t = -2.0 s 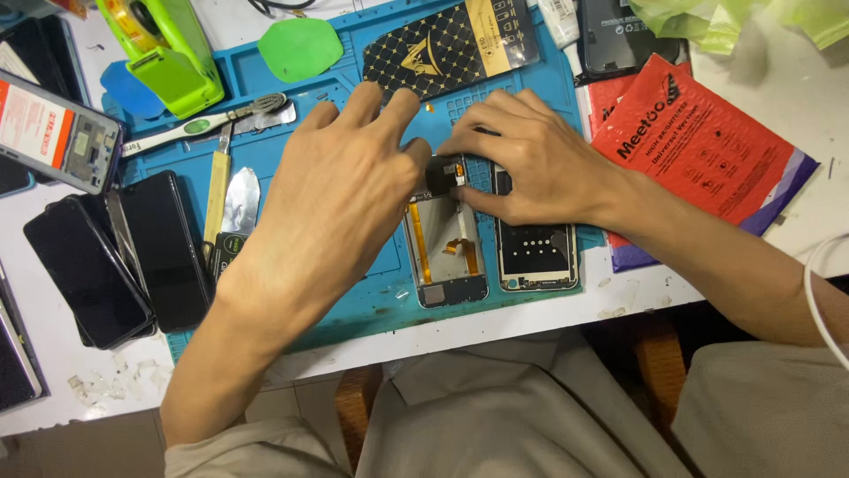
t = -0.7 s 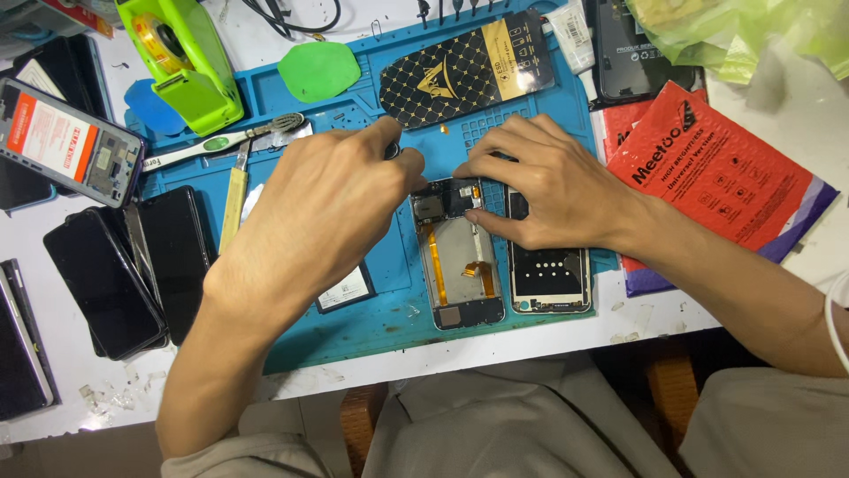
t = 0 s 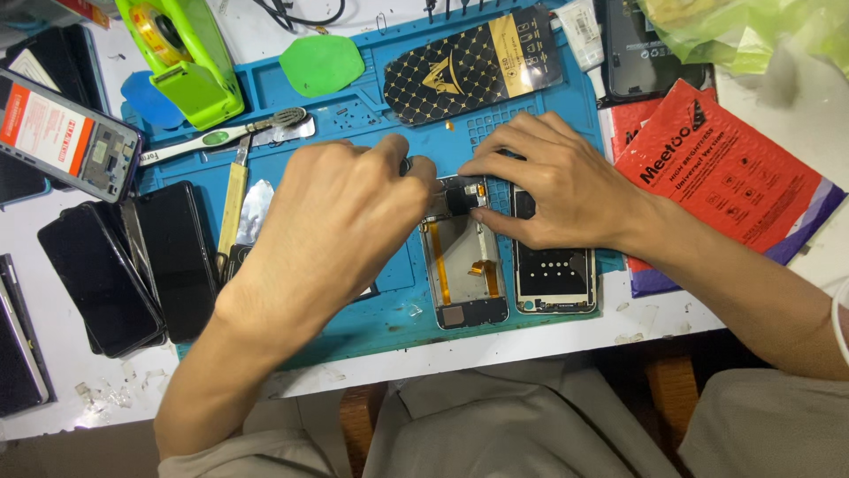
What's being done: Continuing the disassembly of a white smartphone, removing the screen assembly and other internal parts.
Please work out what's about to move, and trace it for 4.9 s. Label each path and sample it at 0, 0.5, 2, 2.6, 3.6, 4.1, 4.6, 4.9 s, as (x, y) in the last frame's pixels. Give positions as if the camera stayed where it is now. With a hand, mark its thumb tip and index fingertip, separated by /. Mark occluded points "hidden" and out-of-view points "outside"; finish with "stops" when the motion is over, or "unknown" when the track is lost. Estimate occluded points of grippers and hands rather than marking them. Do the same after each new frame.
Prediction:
small metal precision screwdriver: (403, 166) hidden hidden hidden (445, 188) (452, 187) (440, 183) hidden
left hand: (367, 193)/(387, 199) (383, 207)/(422, 194) (374, 229)/(456, 154) (362, 217)/(415, 158) (363, 206)/(409, 179) (373, 202)/(415, 188) (369, 199)/(405, 185) (366, 211)/(408, 187)
right hand: (472, 210)/(464, 176) (474, 210)/(471, 176) (469, 210)/(473, 182) (464, 215)/(465, 178) (470, 189)/(484, 187) (465, 209)/(465, 180) (465, 219)/(467, 172) (467, 215)/(467, 170)

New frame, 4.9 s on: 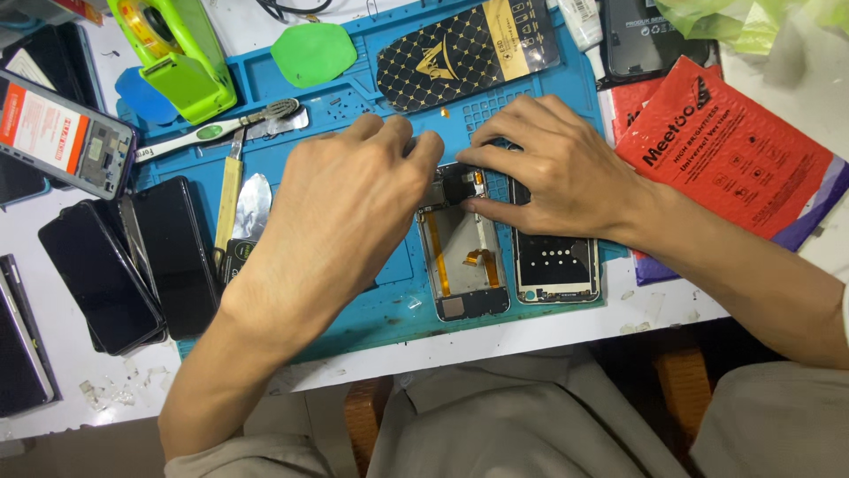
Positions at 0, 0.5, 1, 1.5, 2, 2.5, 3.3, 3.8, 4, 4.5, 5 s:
small metal precision screwdriver: hidden hidden hidden hidden hidden hidden (437, 168) (447, 170) (451, 180) (426, 174) hidden
left hand: (360, 202)/(400, 175) (445, 154)/(455, 159) (408, 147)/(418, 165) (409, 157)/(426, 164) (402, 207)/(447, 167) (418, 165)/(429, 169) (435, 147)/(398, 170) (364, 207)/(405, 174) (368, 205)/(409, 193) (365, 174)/(391, 165) (371, 188)/(399, 169)
right hand: (464, 203)/(461, 157) (467, 195)/(480, 165) (462, 200)/(470, 161) (465, 198)/(478, 166) (474, 193)/(476, 163) (481, 167)/(484, 161) (483, 162)/(464, 158) (468, 180)/(483, 170) (469, 182)/(487, 172) (464, 196)/(463, 163) (463, 194)/(464, 163)

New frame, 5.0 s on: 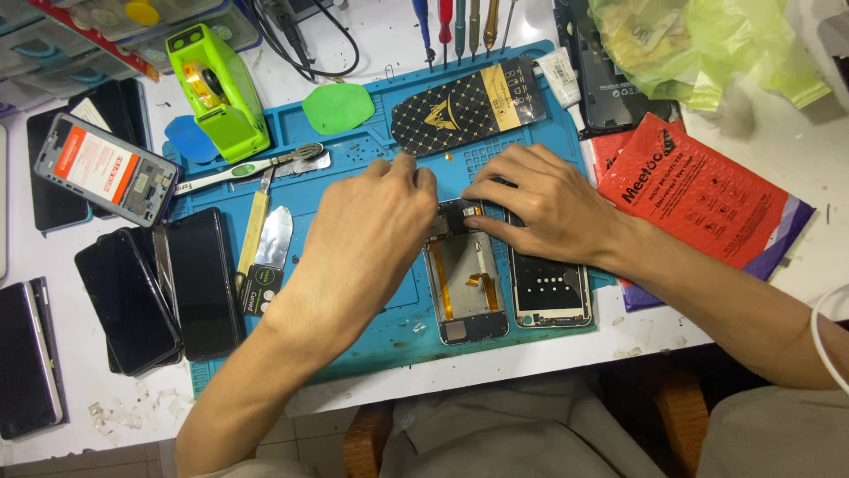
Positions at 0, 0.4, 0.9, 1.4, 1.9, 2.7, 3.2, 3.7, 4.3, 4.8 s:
left hand: (385, 218)/(410, 202) (401, 212)/(421, 212) (398, 207)/(430, 197) (396, 206)/(431, 202) (403, 208)/(436, 199) (410, 185)/(419, 182) (454, 180)/(420, 178) (375, 229)/(445, 180) (374, 223)/(435, 183) (440, 176)/(402, 178)

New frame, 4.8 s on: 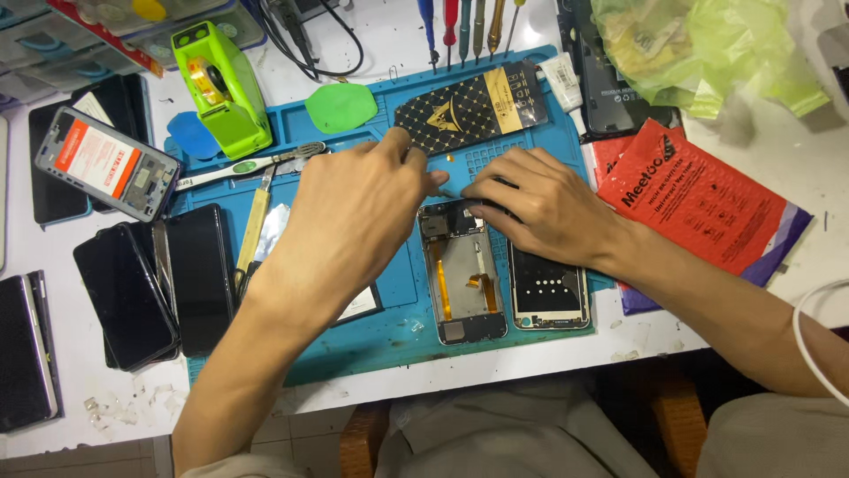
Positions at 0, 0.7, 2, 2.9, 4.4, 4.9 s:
left hand: (442, 176)/(404, 177) (415, 200)/(400, 193) (373, 198)/(389, 196) (381, 209)/(409, 193) (360, 223)/(418, 174) (357, 223)/(408, 193)

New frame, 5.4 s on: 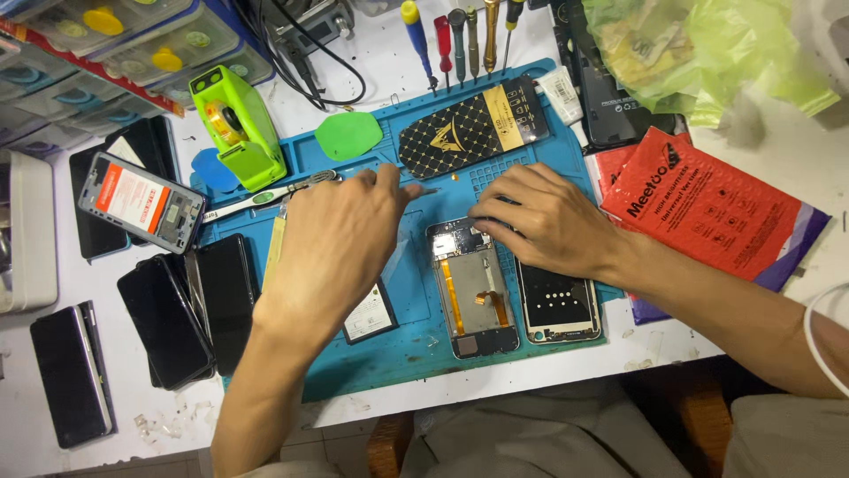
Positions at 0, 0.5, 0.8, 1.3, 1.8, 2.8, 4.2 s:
small metal precision screwdriver: (419, 194) (442, 224) (450, 222) hidden hidden hidden hidden
left hand: (418, 192)/(380, 203) (417, 231)/(409, 228) (417, 232)/(417, 232) (460, 212)/(444, 216) (432, 220)/(448, 219) (472, 216)/(474, 224) (448, 223)/(491, 190)
right hand: (476, 224)/(474, 216) (475, 221)/(479, 216) (474, 231)/(474, 208) (480, 247)/(494, 212) (480, 245)/(492, 212) (483, 244)/(500, 212) (484, 246)/(519, 214)

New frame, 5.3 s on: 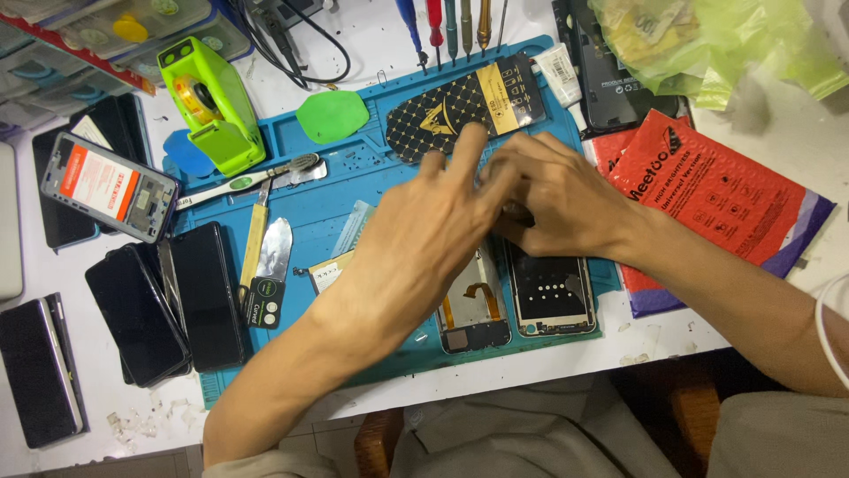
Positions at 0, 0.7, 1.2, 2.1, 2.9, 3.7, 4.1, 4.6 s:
small metal precision screwdriver: hidden (467, 202) (459, 196) (443, 195) (426, 226) (414, 220) (422, 222) (421, 226)
left hand: (430, 225)/(496, 166) (400, 218)/(437, 193) (392, 214)/(426, 189) (426, 203)/(403, 201) (411, 233)/(390, 236) (381, 250)/(406, 253) (402, 245)/(414, 254) (404, 249)/(415, 255)
right hand: (494, 218)/(496, 191) (488, 206)/(495, 196) (479, 198)/(494, 196) (474, 221)/(474, 197) (492, 182)/(490, 195) (484, 190)/(494, 200) (483, 190)/(497, 201) (486, 184)/(496, 200)

